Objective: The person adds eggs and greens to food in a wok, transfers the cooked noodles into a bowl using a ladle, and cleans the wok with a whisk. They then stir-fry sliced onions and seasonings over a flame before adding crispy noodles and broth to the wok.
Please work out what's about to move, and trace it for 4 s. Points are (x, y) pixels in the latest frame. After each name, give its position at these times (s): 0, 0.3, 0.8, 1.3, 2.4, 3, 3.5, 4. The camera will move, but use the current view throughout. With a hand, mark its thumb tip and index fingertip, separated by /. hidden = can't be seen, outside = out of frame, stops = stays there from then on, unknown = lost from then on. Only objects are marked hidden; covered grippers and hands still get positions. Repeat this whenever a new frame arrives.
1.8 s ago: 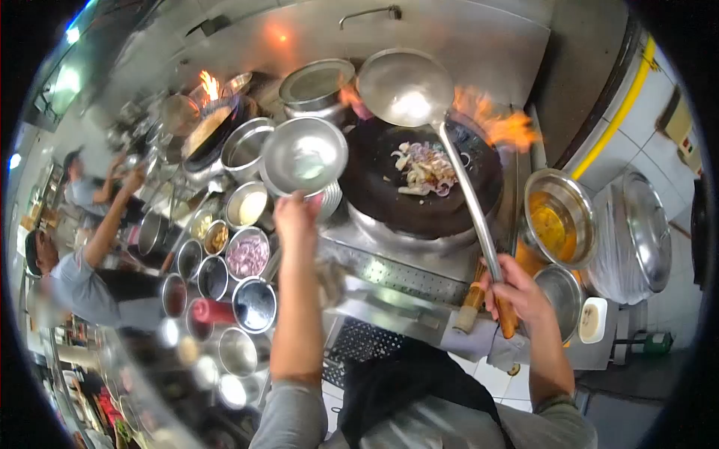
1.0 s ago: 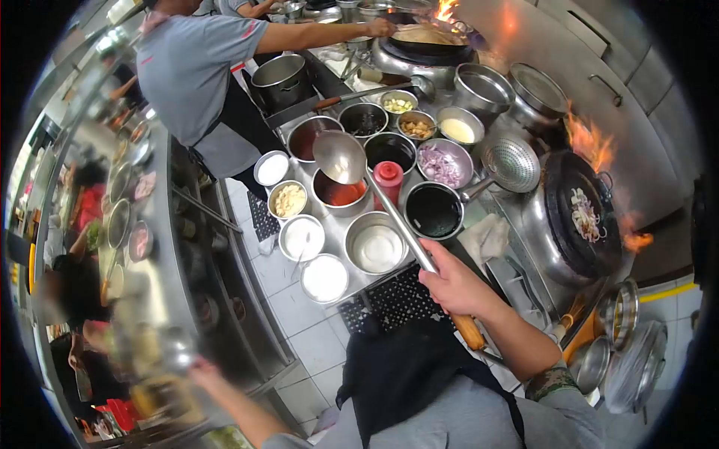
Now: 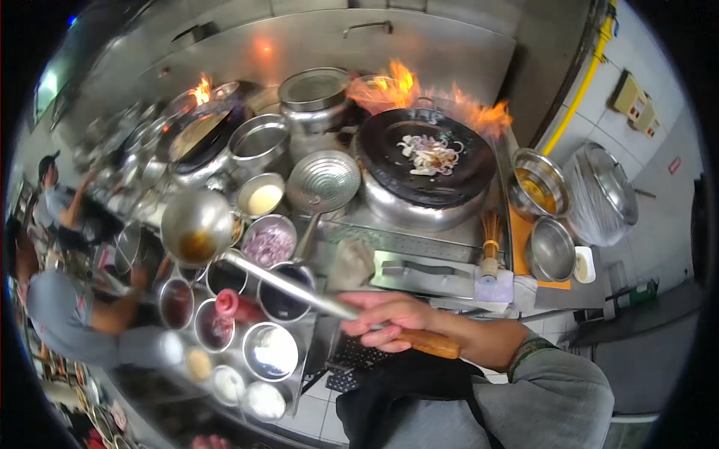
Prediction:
long steel ladle with wooden handle: (290, 290) (456, 164) (494, 155) (499, 158) (577, 285) (577, 272) (557, 212) (525, 181)
large black wok: (427, 155) (427, 155) (427, 173) (430, 166) (435, 153) (435, 153) (431, 152) (433, 159)
left hand: (202, 444)/(197, 439) (288, 315)/(278, 302) (466, 203)/(460, 194) (456, 217)/(445, 215) (314, 186)/(308, 185) (422, 162)/(413, 159) (451, 197)/(444, 191) (456, 202)/(447, 202)
right hand: (364, 321)/(332, 304) (484, 209)/(471, 191) (537, 190)/(524, 170) (537, 203)/(526, 179) (566, 326)/(575, 315) (588, 292)/(585, 294) (585, 235)/(578, 234) (543, 239)/(543, 210)

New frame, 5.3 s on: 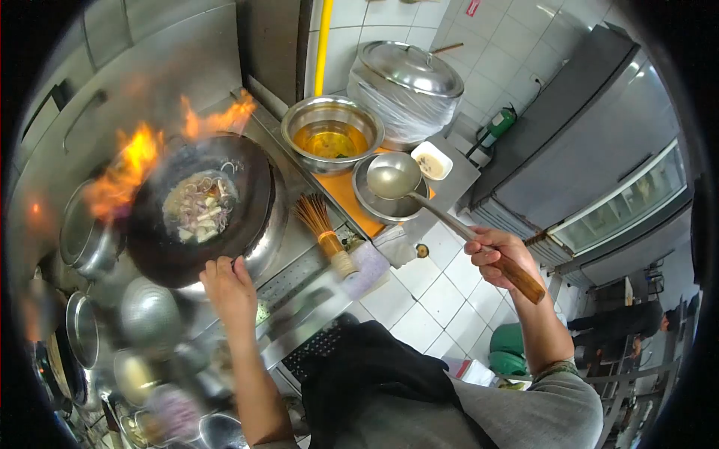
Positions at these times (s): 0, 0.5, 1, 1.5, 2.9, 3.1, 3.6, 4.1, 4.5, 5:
long steel ladle with wooden handle: (445, 218) (359, 195) (256, 173) (230, 148) outside outside outside (158, 377) (224, 203) (179, 209)
left hand: (239, 261)/(231, 263) (237, 263)/(230, 266) (239, 257)/(234, 262) (245, 258)/(235, 259) outside outside outside outside outside outside
right hand: (480, 236)/(475, 231) (424, 216)/(410, 206) (295, 207)/(283, 184) (277, 186)/(261, 162) outside outside outside (237, 394)/(208, 375) (267, 229)/(253, 206) (243, 235)/(218, 206)

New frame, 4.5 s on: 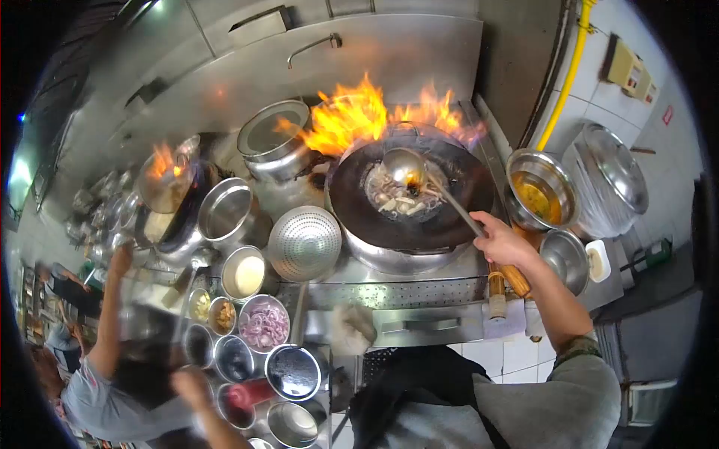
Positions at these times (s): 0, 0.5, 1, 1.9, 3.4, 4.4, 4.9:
long steel ladle with wooden handle: (452, 202) (421, 184) (230, 331) (258, 295) (314, 332) (249, 427) (248, 433)
left hand: (192, 371)/(191, 377) (191, 373)/(194, 375) (209, 387)/(214, 384) (203, 384)/(211, 391) outside outside outside
right hand: (476, 244)/(472, 218) (466, 238)/(456, 203) (264, 354)/(254, 329) (317, 334)/(300, 309) (382, 378)/(365, 337) outside/(285, 442) outside/(283, 448)

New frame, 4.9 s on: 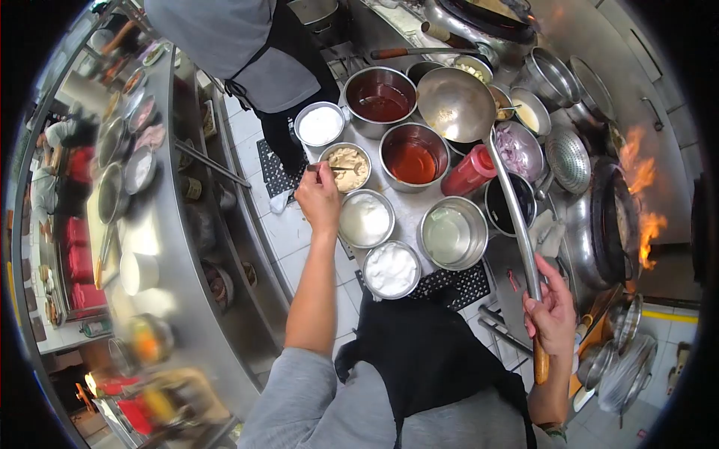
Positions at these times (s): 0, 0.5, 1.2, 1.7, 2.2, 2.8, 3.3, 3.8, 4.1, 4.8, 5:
long steel ladle with wooden handle: (513, 204) (482, 236) (486, 244) (482, 242) (484, 259) (506, 292) (523, 309) (530, 320) (636, 280) (643, 273) (641, 269)
red squeeze bottle: (470, 171) (470, 171) (470, 171) (470, 171) (470, 171) (470, 171) (470, 171) (470, 171) (470, 171) (467, 159) (500, 155)
small metal seasoning spoon: (333, 168) (326, 171) (336, 169) (331, 173) (360, 226) (352, 243) (395, 274) (379, 250) (391, 248) stops
left hand: (322, 165)/(324, 167) (298, 172)/(307, 172) (327, 167)/(328, 170) (303, 175)/(309, 176) (348, 225)/(348, 225) (321, 251)/(327, 247) (381, 276)/(378, 274) (365, 269)/(361, 261) (399, 259)/(381, 246) (483, 171)/(460, 142) (515, 169)/(499, 131)
right hand: (527, 304)/(535, 258) (517, 323)/(514, 279) (517, 323)/(515, 284) (514, 323)/(509, 284) (515, 331)/(510, 293) (539, 362)/(533, 324) (552, 365)/(546, 332) (563, 368)/(553, 337) (625, 344)/(630, 310) (634, 301)/(634, 291) (632, 297)/(633, 287)

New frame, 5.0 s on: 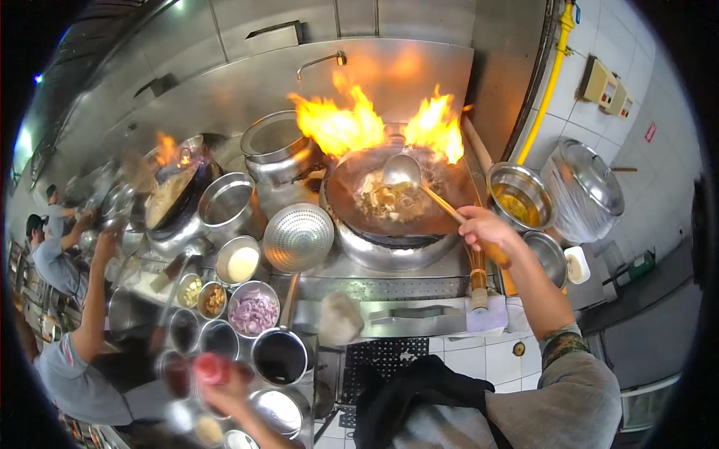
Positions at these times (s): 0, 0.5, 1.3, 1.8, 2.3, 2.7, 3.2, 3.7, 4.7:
long steel ladle with wooden handle: (438, 200) (448, 208) (489, 209) (482, 207) (459, 205) (346, 353) (324, 377) (321, 371) (346, 296)
red squeeze bottle: (213, 375) (313, 253) (367, 211) (361, 225) (274, 296) (218, 375) (229, 378) (230, 382) (238, 384)
left hand: (231, 365)/(198, 365) (339, 244)/(322, 212) (401, 209)/(392, 196) (393, 215)/(386, 203) (291, 279)/(257, 255) (224, 367)/(194, 368) (238, 374)/(209, 376) (241, 377)/(211, 381) (271, 423)/(236, 426)
right hand: (462, 233)/(456, 219) (470, 255)/(465, 228) (514, 249)/(501, 232) (508, 241)/(495, 226) (485, 260)/(478, 232) (424, 394)/(401, 360) (390, 414)/(366, 385) (395, 405)/(368, 379) (447, 336)/(413, 312)

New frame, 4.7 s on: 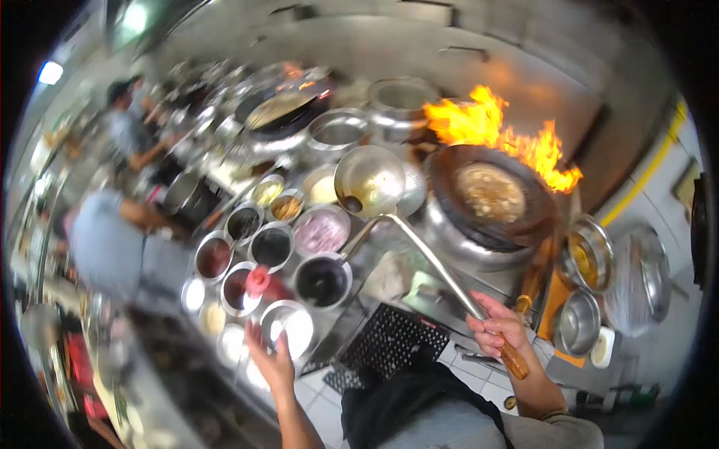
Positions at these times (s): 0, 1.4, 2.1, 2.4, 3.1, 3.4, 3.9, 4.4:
long steel ladle with wooden handle: (422, 247) hidden hidden hidden hidden hidden hidden (594, 254)
sheet of pale crispy noodles: hidden hidden outside outside outside outside outside (265, 278)
left hand: (283, 332)/(249, 320) (389, 295)/(372, 271) outside outside outside outside unknown
right hand: (487, 325)/(469, 291) (570, 263)/(574, 245) (434, 307)/(449, 291) (377, 313)/(393, 298) (382, 317)/(393, 304) (432, 303)/(437, 301) (432, 375)/(436, 375) (443, 388)/(444, 388)

